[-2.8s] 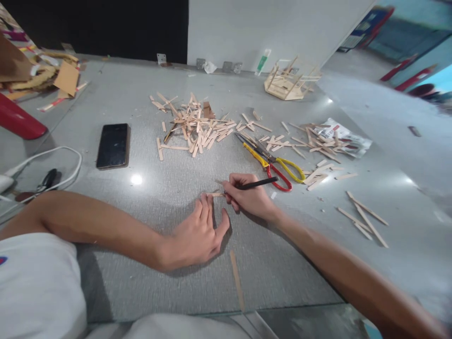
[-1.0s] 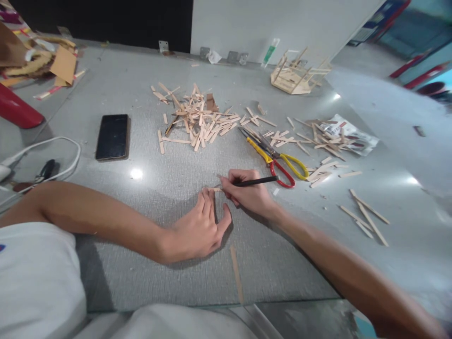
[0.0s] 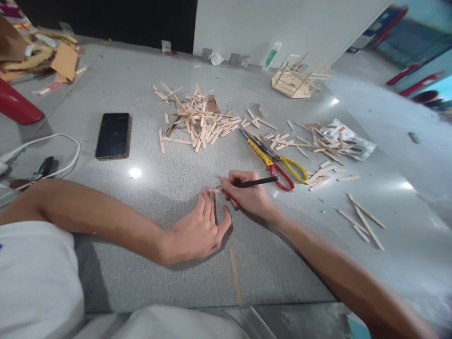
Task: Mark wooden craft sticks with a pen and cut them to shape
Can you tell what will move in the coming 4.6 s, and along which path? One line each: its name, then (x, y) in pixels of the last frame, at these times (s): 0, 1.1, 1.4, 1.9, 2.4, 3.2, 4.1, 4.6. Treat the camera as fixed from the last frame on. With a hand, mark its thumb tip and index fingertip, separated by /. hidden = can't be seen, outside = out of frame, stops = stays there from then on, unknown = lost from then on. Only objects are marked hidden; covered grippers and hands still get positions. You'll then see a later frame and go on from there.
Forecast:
black pen: (251, 183) (251, 184) (251, 184) (252, 183) (250, 184) (268, 179) hidden hidden
wooden craft stick: (216, 191) (216, 191) (216, 191) (217, 191) (217, 191) (220, 191) (217, 189) (226, 198)
yellow and black utility knife: (258, 152) (258, 152) (258, 152) (258, 152) (258, 152) (258, 152) (268, 157) (311, 164)
left hand: (221, 235)/(225, 206) (222, 234)/(225, 206) (221, 234)/(225, 206) (221, 234)/(225, 205) (222, 234)/(225, 205) (221, 234)/(224, 206) (226, 223)/(222, 195) (229, 234)/(232, 211)
right hand: (217, 177)/(231, 194) (216, 178)/(231, 194) (216, 179)/(231, 196) (217, 177)/(231, 195) (216, 178)/(231, 196) (229, 170)/(238, 184) (263, 156)/(253, 147) (312, 154)/(314, 142)

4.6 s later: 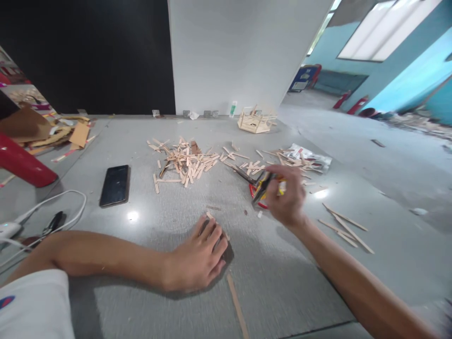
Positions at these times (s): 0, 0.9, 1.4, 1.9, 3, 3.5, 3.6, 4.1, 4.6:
yellow and black utility knife: (268, 186) (265, 191) (264, 190) (262, 190) (252, 216) (251, 217) (251, 217) (249, 219) (249, 226)
left hand: (226, 263)/(225, 239) (231, 307)/(270, 313) unknown
right hand: (269, 179)/(265, 170) (254, 186)/(251, 185) (253, 186)/(252, 185) (250, 186)/(248, 183) (225, 209)/(226, 217) (226, 211)/(226, 218) (226, 211)/(226, 218) (223, 212)/(225, 221) (222, 213)/(230, 224)

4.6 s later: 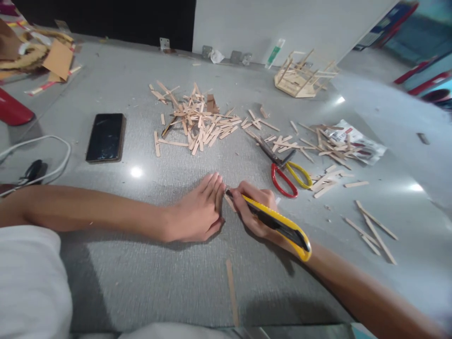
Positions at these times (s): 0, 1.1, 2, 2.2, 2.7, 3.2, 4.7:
yellow and black utility knife: (272, 219) (276, 214) (280, 217) (278, 214) (268, 221) (280, 217) (274, 203)
right hand: (233, 192)/(241, 206) (234, 190)/(240, 205) (236, 191)/(243, 207) (234, 190)/(240, 205) (229, 193)/(237, 205) (236, 192)/(241, 207) (226, 188)/(232, 196)

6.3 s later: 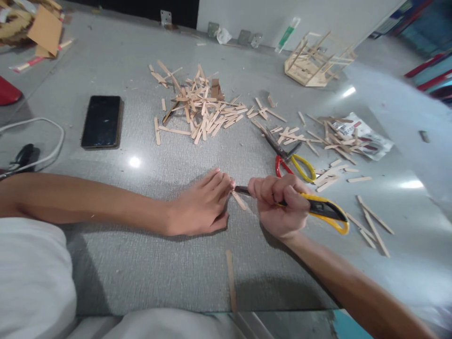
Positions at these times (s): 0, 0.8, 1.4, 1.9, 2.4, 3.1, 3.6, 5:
yellow and black utility knife: (294, 202) (290, 212) (294, 210) (300, 213) (291, 208) (288, 210) (290, 211) (288, 215)
right hand: (284, 183)/(281, 206) (274, 198)/(275, 216) (270, 193)/(277, 216) (289, 196)/(286, 218) (279, 194)/(277, 213) (274, 197)/(273, 216) (278, 196)/(275, 214) (263, 197)/(272, 217)

